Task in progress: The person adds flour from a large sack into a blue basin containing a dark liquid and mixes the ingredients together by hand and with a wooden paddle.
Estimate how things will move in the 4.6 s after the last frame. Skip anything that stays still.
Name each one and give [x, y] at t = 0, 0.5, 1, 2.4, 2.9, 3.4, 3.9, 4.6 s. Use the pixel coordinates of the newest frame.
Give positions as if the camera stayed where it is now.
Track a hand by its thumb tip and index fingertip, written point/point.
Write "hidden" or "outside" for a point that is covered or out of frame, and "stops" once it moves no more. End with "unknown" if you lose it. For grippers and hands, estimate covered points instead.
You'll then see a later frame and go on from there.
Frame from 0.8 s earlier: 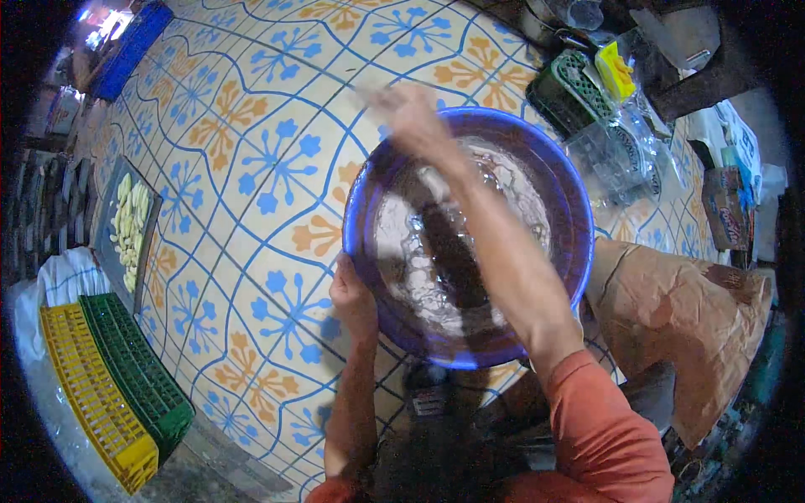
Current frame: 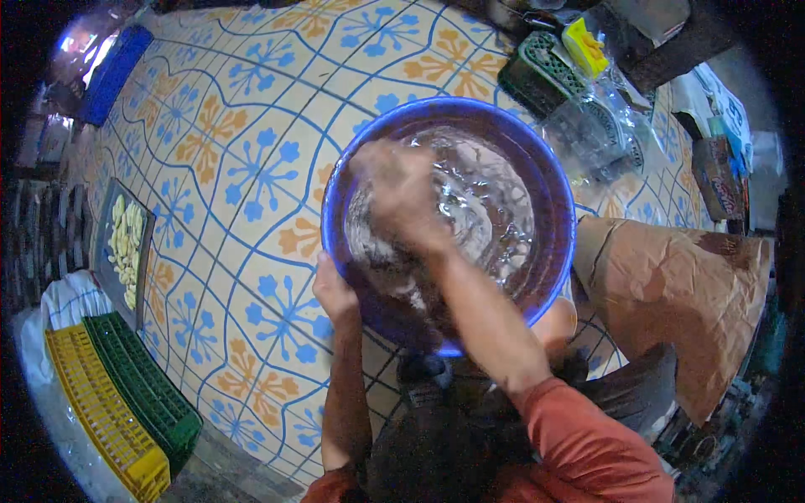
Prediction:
wooden mixing paddle: [384, 201] [531, 197] [550, 219] [453, 275] [501, 233] [341, 248] [400, 178] [459, 300]
right hand: [364, 161]/[365, 168] [559, 154]/[561, 155] [608, 171]/[587, 188] [457, 254]/[451, 256] [533, 182]/[517, 194] [293, 251]/[303, 241] [391, 142]/[399, 138] [444, 287]/[448, 283]

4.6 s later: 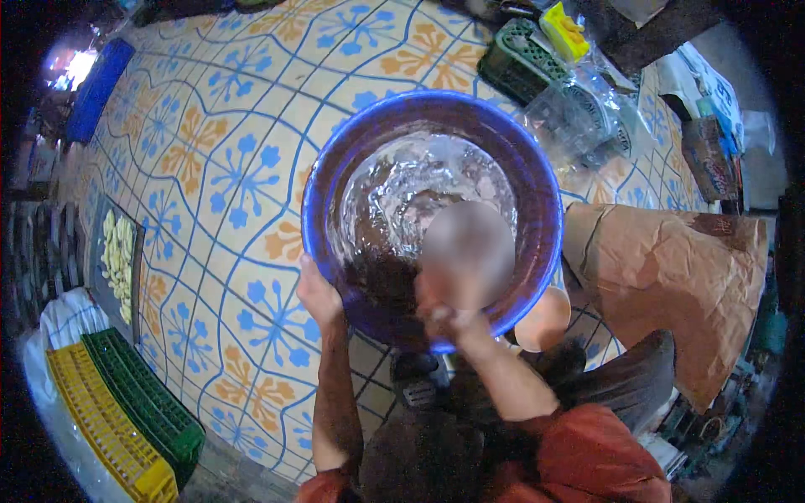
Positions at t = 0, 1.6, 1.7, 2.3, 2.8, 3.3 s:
wooden mixing paddle: [440, 296] [424, 94] [388, 117] [424, 122] [416, 263] [355, 263]
right hand: [423, 283]/[429, 278] [414, 42]/[418, 70] [341, 82]/[362, 102] [400, 65]/[406, 85] [403, 279]/[416, 282] [313, 303]/[328, 290]

